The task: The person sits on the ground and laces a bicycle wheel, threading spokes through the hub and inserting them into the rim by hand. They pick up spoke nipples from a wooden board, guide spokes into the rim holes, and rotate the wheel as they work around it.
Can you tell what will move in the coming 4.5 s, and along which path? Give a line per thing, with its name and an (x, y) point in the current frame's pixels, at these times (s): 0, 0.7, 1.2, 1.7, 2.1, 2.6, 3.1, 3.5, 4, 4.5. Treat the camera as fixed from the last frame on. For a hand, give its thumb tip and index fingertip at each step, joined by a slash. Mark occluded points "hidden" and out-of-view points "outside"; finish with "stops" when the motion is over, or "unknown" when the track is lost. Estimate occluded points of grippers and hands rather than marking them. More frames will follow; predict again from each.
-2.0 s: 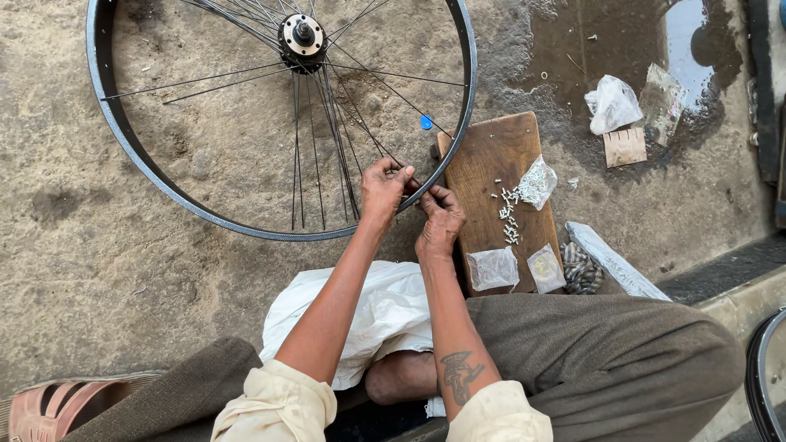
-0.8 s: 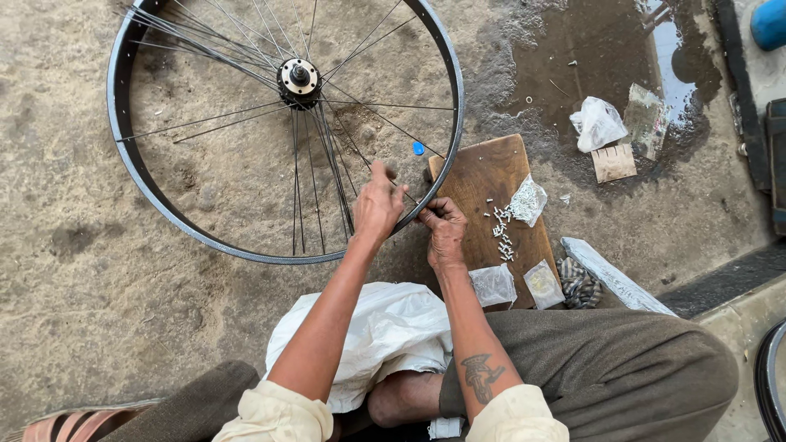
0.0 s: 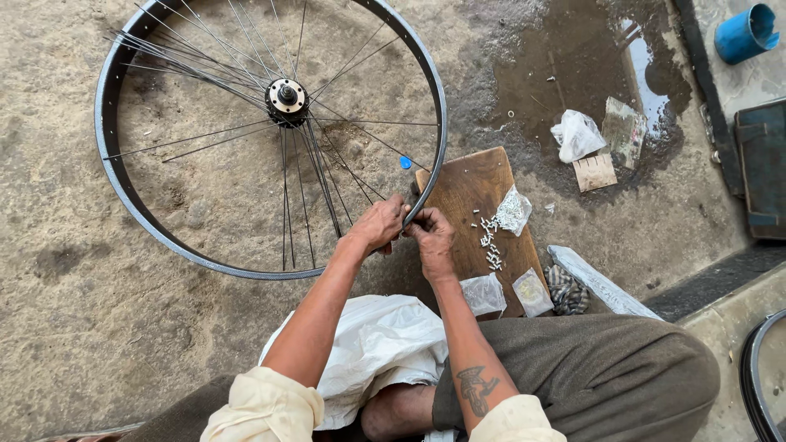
bicycle wheel with loose spokes: (280, 108) (281, 108) (279, 112) (276, 125) (273, 112) (268, 110) (269, 107) (267, 111) (273, 107) (274, 107)
white plastic sack: (366, 350) (366, 350) (366, 350) (366, 350) (366, 350) (359, 370) (359, 358) stops
right hand: (407, 220)/(410, 217) (407, 216)/(412, 216) (407, 218)/(411, 218) (406, 217)/(411, 216) (404, 213)/(408, 214) outside outside (421, 261)/(418, 253) (402, 226)/(402, 220) (406, 211)/(408, 207)

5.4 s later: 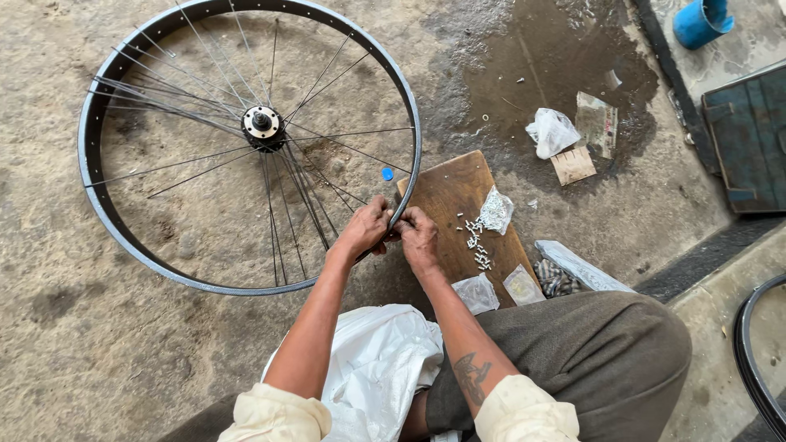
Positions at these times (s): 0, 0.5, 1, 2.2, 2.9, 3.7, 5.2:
left hand: (389, 210)/(387, 215) (390, 212)/(389, 212) (387, 209)/(388, 195) (346, 220)/(333, 231) (353, 227)/(352, 239) (363, 224)/(360, 233) (366, 219)/(364, 223)
right hand: (393, 218)/(394, 221) (461, 215)/(461, 208) (453, 216)/(458, 206) (418, 200)/(413, 200) (409, 210)/(405, 203) (413, 205)/(411, 199) (411, 197)/(408, 195)

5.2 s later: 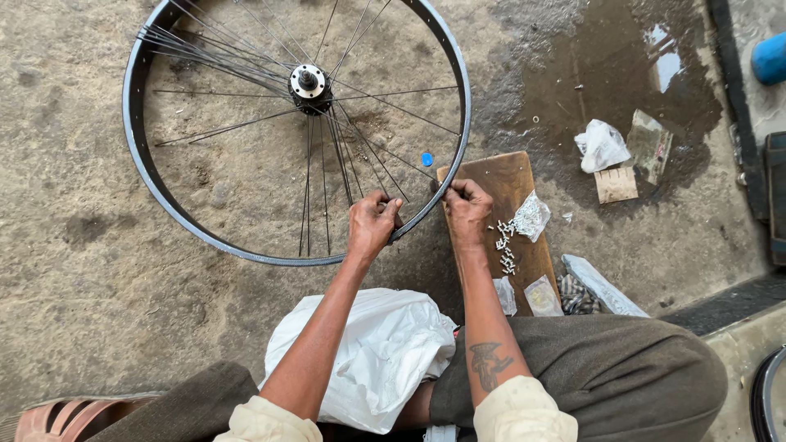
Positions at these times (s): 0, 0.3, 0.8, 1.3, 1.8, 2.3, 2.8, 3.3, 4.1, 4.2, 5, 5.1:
left hand: (399, 200)/(395, 204) (399, 202)/(396, 209) (403, 197)/(400, 204) (399, 197)/(396, 207) (404, 193)/(401, 202) (409, 189)/(406, 197) (410, 189)/(407, 197) (412, 188)/(408, 197) (411, 205)/(401, 206) (414, 204)/(403, 204) stops
right hand: (448, 187)/(445, 184) (456, 181)/(457, 180) (441, 229)/(441, 226) (435, 235)/(437, 226) (417, 224)/(419, 223) (424, 212)/(426, 212) (425, 216)/(423, 217) stops

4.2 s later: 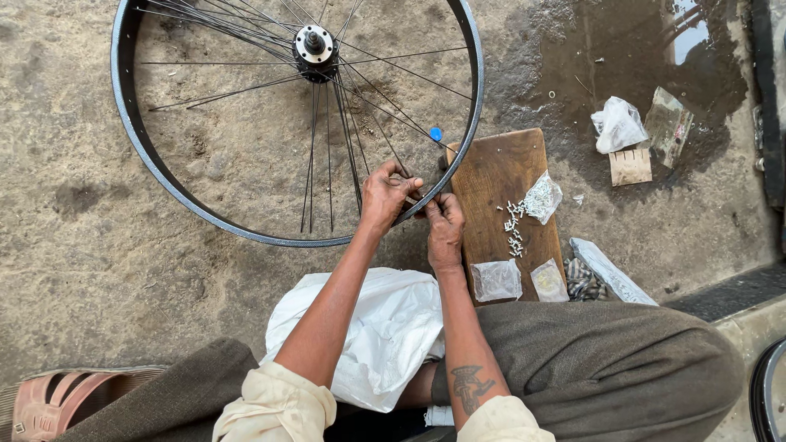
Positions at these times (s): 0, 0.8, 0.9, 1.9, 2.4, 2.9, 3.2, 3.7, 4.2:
left hand: (421, 181)/(410, 181) (422, 177)/(416, 177) (423, 177)/(416, 176) (423, 184)/(406, 172) (432, 180)/(426, 175) (422, 189)/(417, 186) (423, 187)/(415, 189) (421, 166)/(411, 160) (425, 168)/(423, 184)
right hand: (428, 198)/(424, 201) (430, 193)/(427, 197) (430, 193)/(427, 197) (433, 192)/(435, 193) (430, 195)/(435, 194) (423, 198)/(427, 198) (423, 196)/(426, 197) (432, 193)/(437, 192) (436, 187)/(433, 201)

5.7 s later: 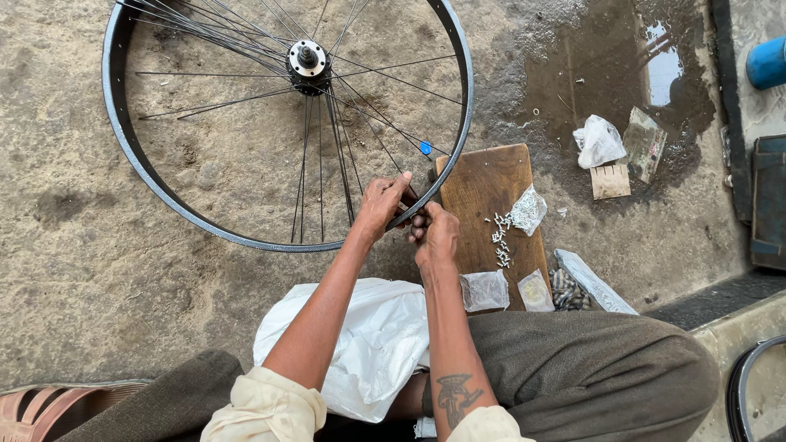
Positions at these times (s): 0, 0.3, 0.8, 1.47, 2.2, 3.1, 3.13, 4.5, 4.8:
left hand: (408, 171)/(413, 201) (405, 171)/(413, 201) (407, 173)/(414, 201) (409, 176)/(412, 203) (418, 194)/(416, 205) stops

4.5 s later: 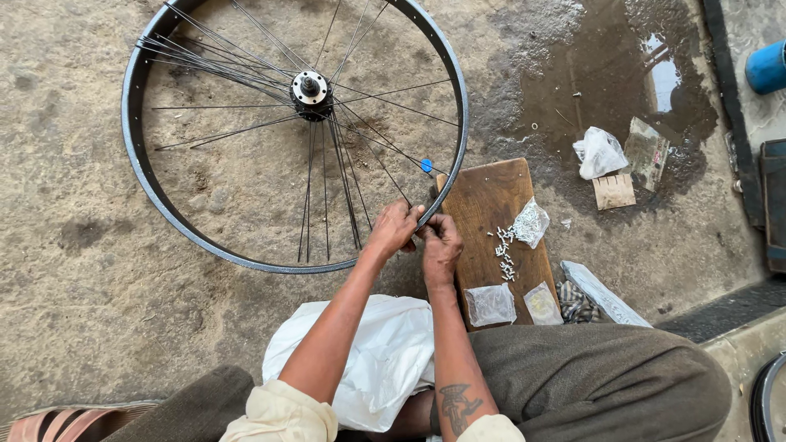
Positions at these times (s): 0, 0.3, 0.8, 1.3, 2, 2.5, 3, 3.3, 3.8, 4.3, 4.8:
left hand: (424, 203)/(410, 221) (420, 207)/(414, 221) (395, 173)/(377, 168) (330, 88)/(313, 75) (293, 109)/(286, 113) (290, 131)/(288, 129) (278, 121)/(277, 110) (254, 122)/(253, 106) (342, 159)/(345, 156) (382, 205)/(373, 219) (402, 211)/(405, 219)
right hand: (424, 223)/(425, 221) (433, 219)/(428, 218) (418, 215)/(412, 213) (442, 185)/(457, 178) (438, 176)/(462, 172) (439, 181)/(444, 170) (387, 192)/(382, 185) (396, 202)/(399, 196) (366, 219)/(369, 217) (387, 231)/(386, 221) (494, 236)/(496, 224)

